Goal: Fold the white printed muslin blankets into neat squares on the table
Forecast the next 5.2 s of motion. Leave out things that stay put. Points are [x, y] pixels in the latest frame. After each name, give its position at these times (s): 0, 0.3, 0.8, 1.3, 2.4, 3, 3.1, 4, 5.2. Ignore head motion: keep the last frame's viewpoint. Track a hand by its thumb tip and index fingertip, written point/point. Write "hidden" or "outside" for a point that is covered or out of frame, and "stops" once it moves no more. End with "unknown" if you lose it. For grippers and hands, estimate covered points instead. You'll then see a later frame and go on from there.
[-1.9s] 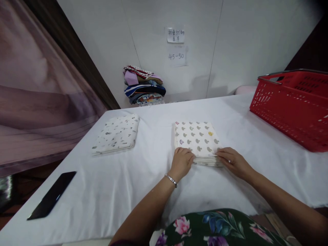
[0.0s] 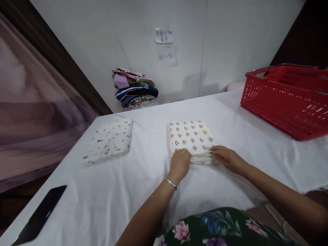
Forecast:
left hand: [190, 156]/[191, 158] [189, 157]/[190, 159] [189, 160]/[190, 162] [187, 160]/[187, 162] [171, 138]/[171, 140] [170, 133]/[170, 135] [169, 134]/[169, 136] [170, 132]/[170, 136] [175, 143]/[173, 146]
right hand: [215, 156]/[210, 155] [215, 157]/[211, 158] [215, 161]/[209, 159] [206, 163]/[199, 152] [201, 164]/[195, 151] stops

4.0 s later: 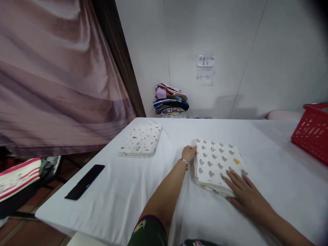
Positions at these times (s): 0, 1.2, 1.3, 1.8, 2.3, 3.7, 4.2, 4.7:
white muslin blanket with gray and yellow prints: [218, 165] [219, 166] [219, 166] [220, 167] [222, 171] [223, 159] [231, 151] [236, 163]
left hand: [196, 147]/[195, 151] [201, 161]/[198, 163] [200, 161]/[196, 164] [198, 161]/[196, 163] [196, 163]/[196, 164] [199, 165]/[195, 157] [201, 164]/[201, 158] [204, 159]/[200, 153]
right hand: [228, 196]/[223, 178] [229, 197]/[223, 178] [229, 198]/[223, 178] [237, 182]/[234, 171] [200, 151]/[199, 143] [215, 134]/[223, 138] [248, 146]/[252, 147] [269, 182]/[266, 173]

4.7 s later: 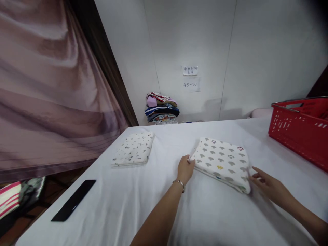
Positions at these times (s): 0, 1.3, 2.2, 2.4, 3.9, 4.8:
white muslin blanket with gray and yellow prints: [222, 161] [223, 176] [212, 165] [204, 162] stops
left hand: [194, 161]/[191, 156] [224, 204]/[220, 198] [190, 167]/[189, 164] [186, 172]/[181, 166] [195, 179]/[197, 179] [196, 178]/[197, 180]
right hand: [251, 175]/[249, 167] [203, 157]/[199, 150] [223, 161]/[229, 150] [215, 154]/[215, 146] [234, 180]/[230, 173] [229, 181]/[224, 175]

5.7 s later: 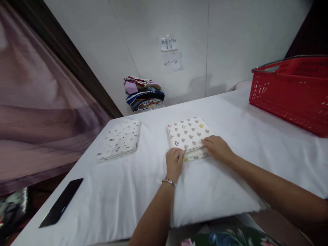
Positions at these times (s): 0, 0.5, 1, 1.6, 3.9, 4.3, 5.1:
white muslin blanket with gray and yellow prints: [190, 137] [192, 137] [193, 137] [193, 137] [195, 142] [197, 141] [198, 139]
left hand: [184, 151]/[186, 155] [187, 157]/[187, 154] [184, 156]/[187, 155] [204, 150]/[204, 149] [193, 159]/[190, 160] [193, 159]/[190, 161] [171, 142]/[172, 141]
right hand: [209, 145]/[203, 143] [221, 145]/[218, 142] [222, 148]/[220, 145] [222, 147]/[219, 145] unknown

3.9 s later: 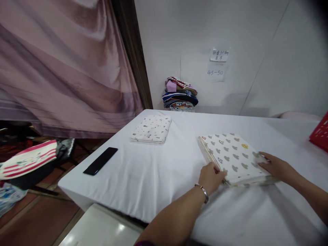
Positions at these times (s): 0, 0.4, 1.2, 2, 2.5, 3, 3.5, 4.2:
left hand: [225, 174]/[220, 174] [225, 175]/[220, 175] [200, 147]/[202, 147] [200, 138]/[200, 141] [202, 143]/[203, 147] [205, 155]/[209, 151] stops

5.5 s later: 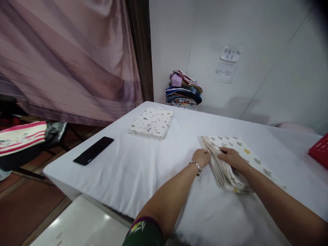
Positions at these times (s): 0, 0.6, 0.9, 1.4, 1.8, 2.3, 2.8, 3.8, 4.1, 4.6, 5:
left hand: [209, 155]/[211, 158] [205, 144]/[205, 145] [203, 143]/[203, 144] [200, 140]/[200, 141] [199, 139]/[199, 139] [198, 139]/[199, 140] [207, 139]/[202, 140] [214, 153]/[208, 143] [212, 148]/[209, 138] [239, 185]/[238, 180] [237, 180]/[235, 183]
right hand: [219, 156]/[214, 150] [220, 156]/[215, 149] [219, 155]/[214, 150] [219, 156]/[213, 150] [218, 156]/[212, 151] [213, 177]/[211, 160] [216, 189]/[212, 173] [267, 174]/[261, 169] [263, 185]/[265, 173] [276, 197]/[268, 186] [275, 194]/[264, 190]

